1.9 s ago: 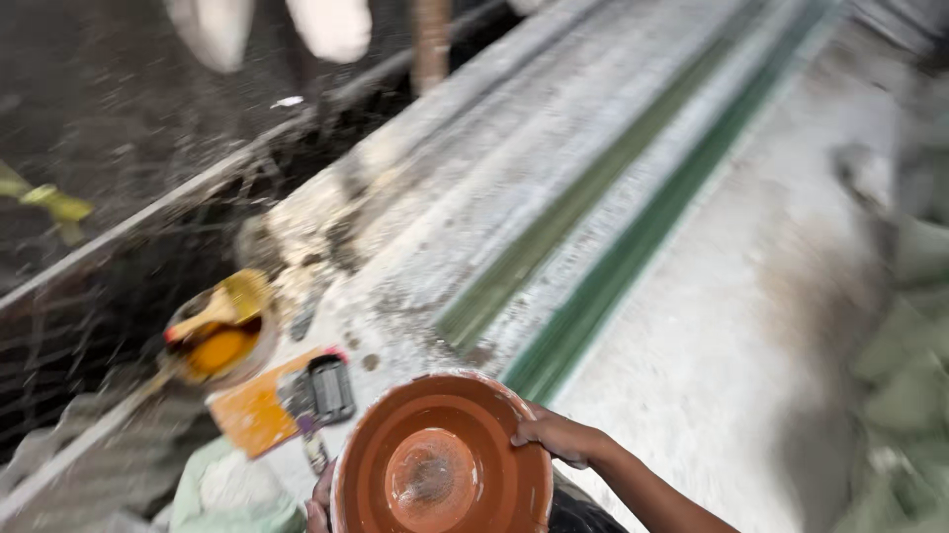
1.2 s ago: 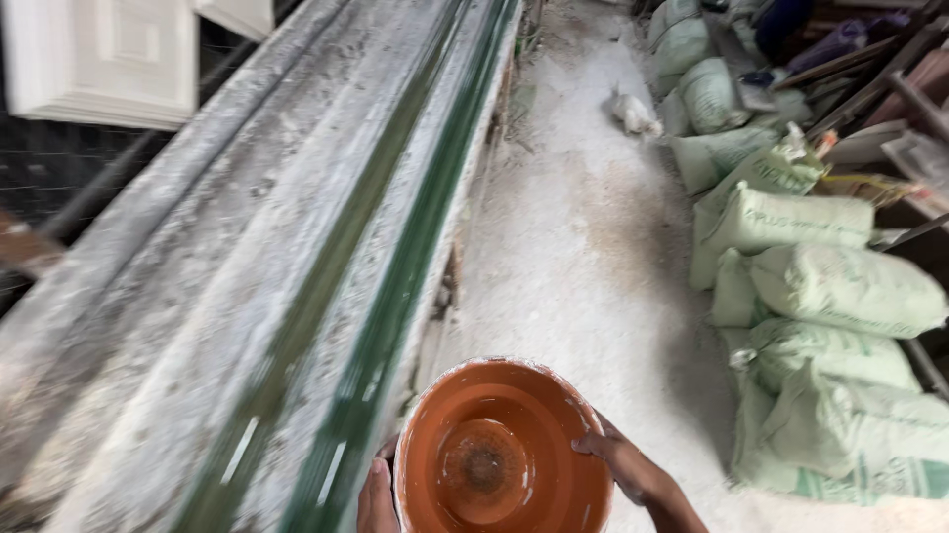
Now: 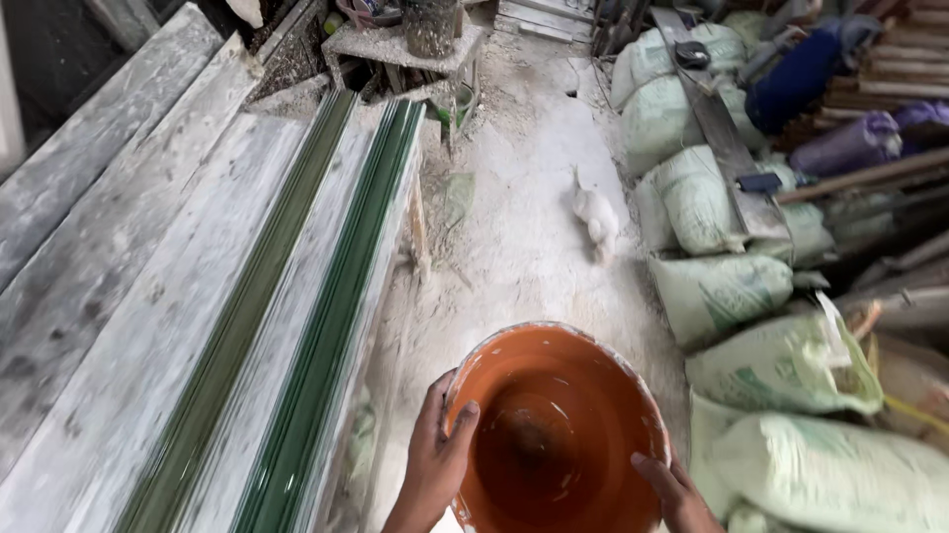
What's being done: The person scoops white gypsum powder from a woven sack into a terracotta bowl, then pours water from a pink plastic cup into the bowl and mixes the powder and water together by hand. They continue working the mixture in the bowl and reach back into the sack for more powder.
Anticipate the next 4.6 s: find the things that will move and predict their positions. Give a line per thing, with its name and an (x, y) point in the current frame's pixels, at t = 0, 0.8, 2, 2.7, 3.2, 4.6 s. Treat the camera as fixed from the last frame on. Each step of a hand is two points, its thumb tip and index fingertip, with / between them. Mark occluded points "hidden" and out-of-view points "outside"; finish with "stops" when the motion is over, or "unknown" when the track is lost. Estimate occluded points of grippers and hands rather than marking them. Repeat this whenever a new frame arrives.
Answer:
terracotta-colored bowl: (553, 434) (578, 83) outside outside outside (503, 38)
left hand: (473, 404)/(455, 374) (535, 25)/(531, 27) outside outside outside (516, 31)/(519, 40)
right hand: (643, 450)/(644, 422) (630, 118)/(640, 114) outside outside unknown

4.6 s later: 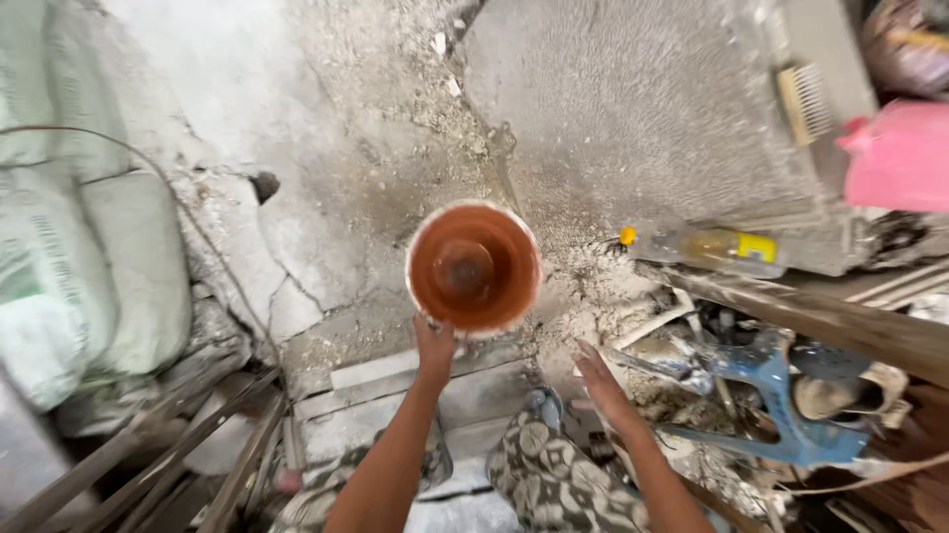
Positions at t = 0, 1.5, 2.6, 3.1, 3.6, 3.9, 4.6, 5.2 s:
terracotta-colored bowl: (473, 268) (495, 243) stops
pink plastic cup with handle: (900, 157) (633, 129) (631, 304) (631, 303) (634, 304) stops
metal tap handle: (679, 372) (675, 342) (691, 336) stops
left hand: (451, 316)/(433, 299) (561, 250)/(591, 220) (608, 339)/(591, 338) (609, 343)/(596, 340) (612, 343)/(597, 341) (611, 338)/(595, 341) stops
right hand: (577, 358)/(581, 344) (675, 375)/(679, 354) (706, 352)/(708, 332) (708, 360)/(707, 335) stops

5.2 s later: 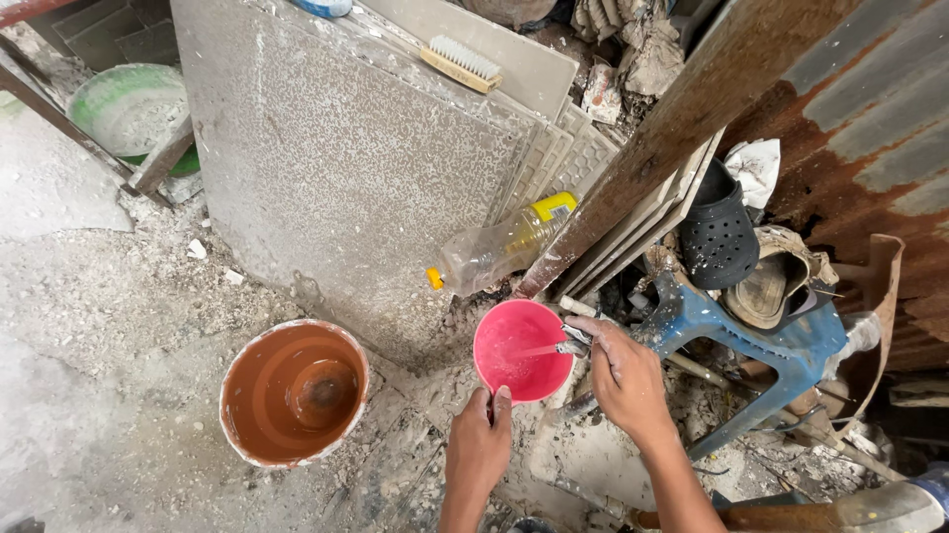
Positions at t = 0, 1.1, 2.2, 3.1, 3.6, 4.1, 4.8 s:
pink plastic cup with handle: (523, 351) (518, 352) (505, 361) stops

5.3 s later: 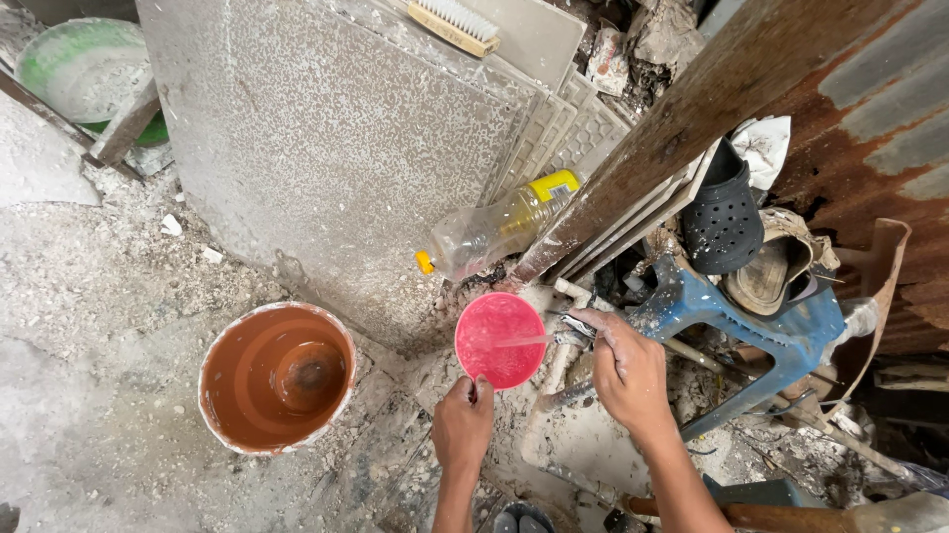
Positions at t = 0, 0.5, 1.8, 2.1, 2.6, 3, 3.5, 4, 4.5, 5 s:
pink plastic cup with handle: (500, 341) (501, 339) (505, 344) (500, 341) (406, 350) (286, 402) (247, 444) (210, 472) (190, 466) (213, 422)
metal tap handle: (580, 324) (581, 323) (582, 337) (592, 337) hidden hidden hidden (482, 271) stops
left hand: (482, 381)/(482, 399) (483, 380)/(483, 395) (484, 382)/(482, 396) (480, 382)/(479, 398) (388, 397)/(388, 411) (284, 454)/(293, 469) (266, 489)/(263, 511) (240, 497)/(229, 517) (235, 487)/(223, 501) (268, 459)/(254, 461)
right hand: (606, 342)/(579, 312) (606, 338)/(578, 309) (605, 346)/(572, 339) (608, 349)/(594, 368) (504, 362)/(504, 356) (353, 374)/(363, 362) (320, 389)/(322, 401) (330, 398)/(333, 408) (339, 402)/(343, 402) (388, 398)/(382, 389)

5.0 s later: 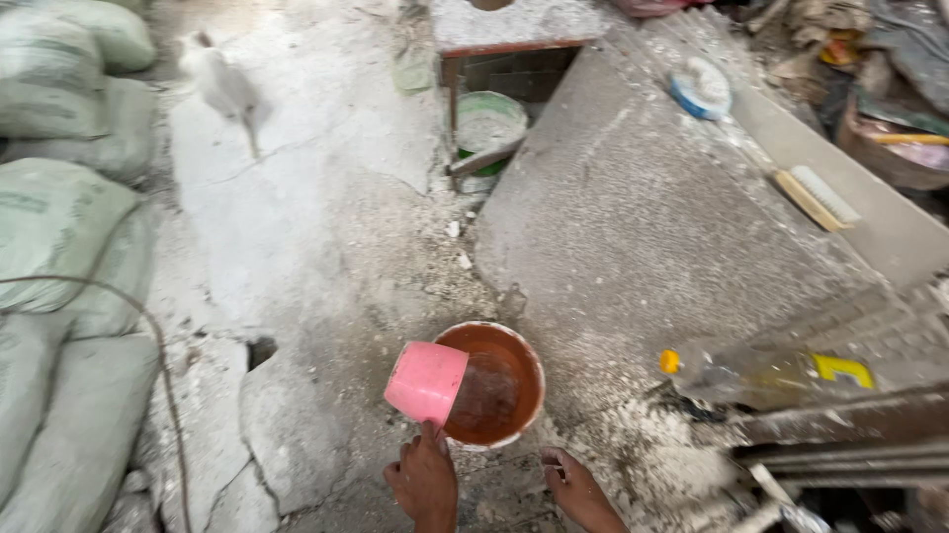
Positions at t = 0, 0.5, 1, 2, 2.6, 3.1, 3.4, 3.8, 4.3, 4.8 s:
pink plastic cup with handle: (427, 382) (529, 383) (726, 523) (713, 502) (696, 491) (692, 490) stops
metal tap handle: (696, 412) (696, 412) (808, 530) outside outside outside outside outside outside outside
left hand: (442, 437)/(431, 430) (535, 443)/(515, 435) outside outside (665, 526)/outside (662, 525)/outside (660, 521)/outside (659, 520)/outside (657, 519)/outside (655, 521)/outside
right hand: (544, 461)/(539, 450) outside (819, 522)/(828, 505) (823, 532)/(818, 521) outside/(824, 530) outside outside/(825, 532) outside/(824, 527) outside/(835, 527) outside

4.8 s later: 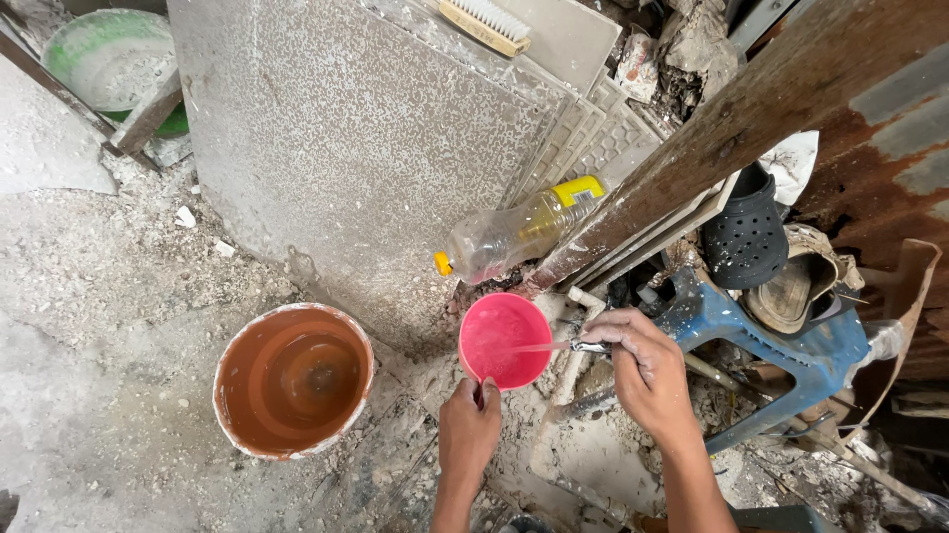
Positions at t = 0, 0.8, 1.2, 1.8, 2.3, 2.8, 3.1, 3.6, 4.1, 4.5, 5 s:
terracotta-colored bowl: (294, 381) (294, 381) (294, 381) (294, 381) (294, 381) (294, 381) (294, 381) (294, 381) (294, 381) (281, 375) outside
pink plastic cup with handle: (504, 341) (514, 341) (517, 345) (450, 343) (209, 413) (132, 410) (234, 373) outside outside stops
left hand: (489, 383)/(490, 404) (499, 388)/(499, 405) (502, 389)/(495, 406) (438, 394)/(427, 412) (237, 444)/(228, 467) (190, 457)/(177, 468) (261, 440)/(243, 421) (446, 68)/(475, 16) (371, 152)/(392, 105) (228, 385)/(211, 387) outside
right hand: (622, 346)/(589, 332) (628, 355)/(602, 357) (640, 373)/(624, 380) (592, 466)/(581, 457) (360, 397)/(360, 380) (356, 380)/(354, 371) (413, 347)/(405, 337) (503, 406)/(484, 387) (444, 397)/(428, 388) (319, 350)/(340, 348) (329, 501)/(383, 488)

